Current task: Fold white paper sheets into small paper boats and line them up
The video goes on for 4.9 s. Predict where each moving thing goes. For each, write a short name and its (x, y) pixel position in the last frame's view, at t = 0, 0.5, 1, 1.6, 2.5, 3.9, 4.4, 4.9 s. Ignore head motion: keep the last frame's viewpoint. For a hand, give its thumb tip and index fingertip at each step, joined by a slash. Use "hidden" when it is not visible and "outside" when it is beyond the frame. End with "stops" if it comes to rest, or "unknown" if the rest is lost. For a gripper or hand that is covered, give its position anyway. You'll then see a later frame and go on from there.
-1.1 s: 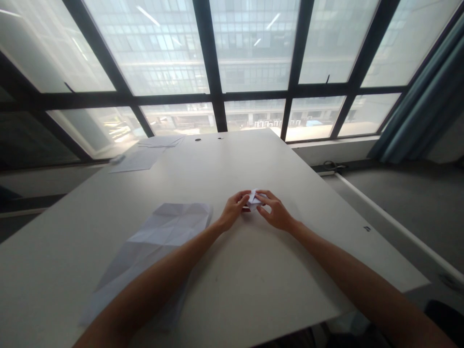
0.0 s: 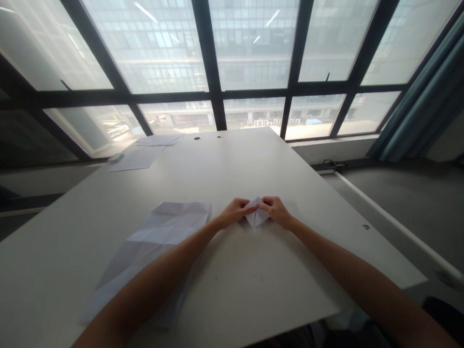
white paper boat: (256, 213) (256, 212) (256, 199) (247, 191) (251, 205) (256, 205) stops
left hand: (257, 207)/(253, 215) (256, 202)/(253, 213) (246, 192)/(250, 198) (232, 185)/(234, 183) (251, 201)/(251, 201) (252, 206)/(255, 205) stops
right hand: (256, 204)/(261, 210) (257, 201)/(263, 209) (267, 190)/(268, 199) (268, 191)/(269, 192) (255, 207)/(262, 214) (262, 203)/(265, 207) (261, 202)/(265, 202) (262, 202)/(259, 197)

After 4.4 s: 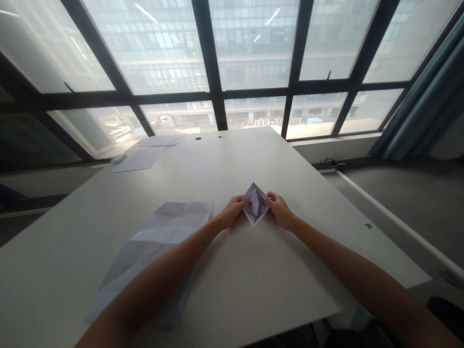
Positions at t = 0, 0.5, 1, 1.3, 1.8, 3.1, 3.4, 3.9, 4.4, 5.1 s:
white paper boat: (254, 204) (256, 201) (257, 201) (257, 190) (245, 163) (239, 160) stops
creased white paper sheet: (154, 247) (154, 247) (154, 247) (154, 247) (154, 247) (184, 239) (181, 239) (183, 238) (184, 235) (251, 220)
left hand: (251, 207)/(254, 203) (251, 206)/(256, 202) (252, 202)/(255, 202) (243, 189)/(241, 182) (227, 193)/(233, 190) (200, 223)/(202, 206) (186, 215)/(189, 203) (188, 216)/(191, 205) (189, 217)/(194, 207) (181, 237)/(186, 215)
right hand: (263, 202)/(266, 201) (263, 201)/(260, 197) (263, 199)/(263, 200) (263, 192)/(265, 192) (247, 167)/(252, 164) (210, 217)/(211, 210) (212, 216)/(211, 207) (212, 211)/(213, 206) (210, 211)/(214, 207) (269, 202)/(270, 191)

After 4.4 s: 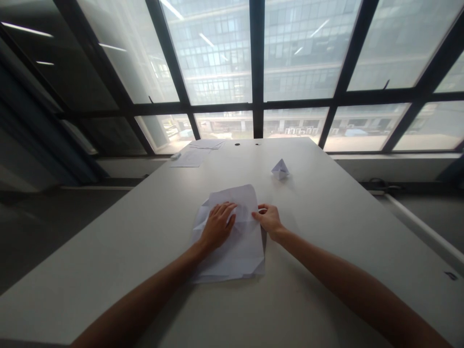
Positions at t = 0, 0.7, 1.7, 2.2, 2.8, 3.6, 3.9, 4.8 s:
creased white paper sheet: (233, 231) (293, 231) (293, 231) (293, 211) (295, 223) (290, 222) (291, 223) (294, 224)
left hand: (234, 215)/(238, 207) (224, 232)/(228, 212) (282, 225)/(283, 217) (271, 197)/(267, 203) (287, 229)/(292, 215) (290, 232)/(288, 211) stops
right hand: (251, 213)/(254, 210) (309, 215)/(311, 204) (301, 225)/(298, 220) (311, 210)/(311, 199) (310, 215)/(313, 202) (287, 221)/(289, 207) (288, 222)/(290, 208) (307, 214)/(309, 201)

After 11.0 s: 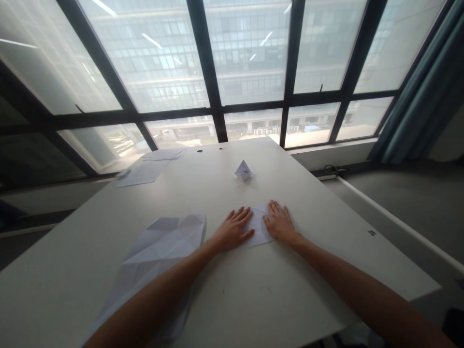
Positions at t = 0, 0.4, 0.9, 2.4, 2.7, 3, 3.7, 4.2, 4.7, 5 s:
right hand: (266, 216)/(269, 203) (259, 220)/(259, 207) (258, 222)/(258, 209) (258, 226)/(257, 208) (259, 227)/(257, 210) (263, 220)/(261, 219) (266, 213)/(264, 204) (258, 223)/(251, 209) (257, 226)/(256, 210) (259, 224)/(259, 209)

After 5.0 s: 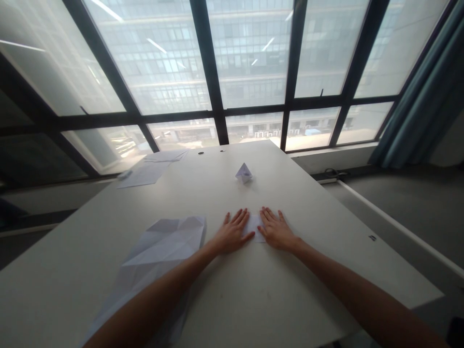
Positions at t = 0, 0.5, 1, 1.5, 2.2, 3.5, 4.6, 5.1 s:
right hand: (259, 227)/(259, 212) (264, 222)/(258, 209) (257, 230)/(251, 214) (256, 230)/(251, 215) (267, 222)/(261, 211) (256, 230)/(250, 216) (259, 226)/(255, 214) (263, 218)/(261, 205)

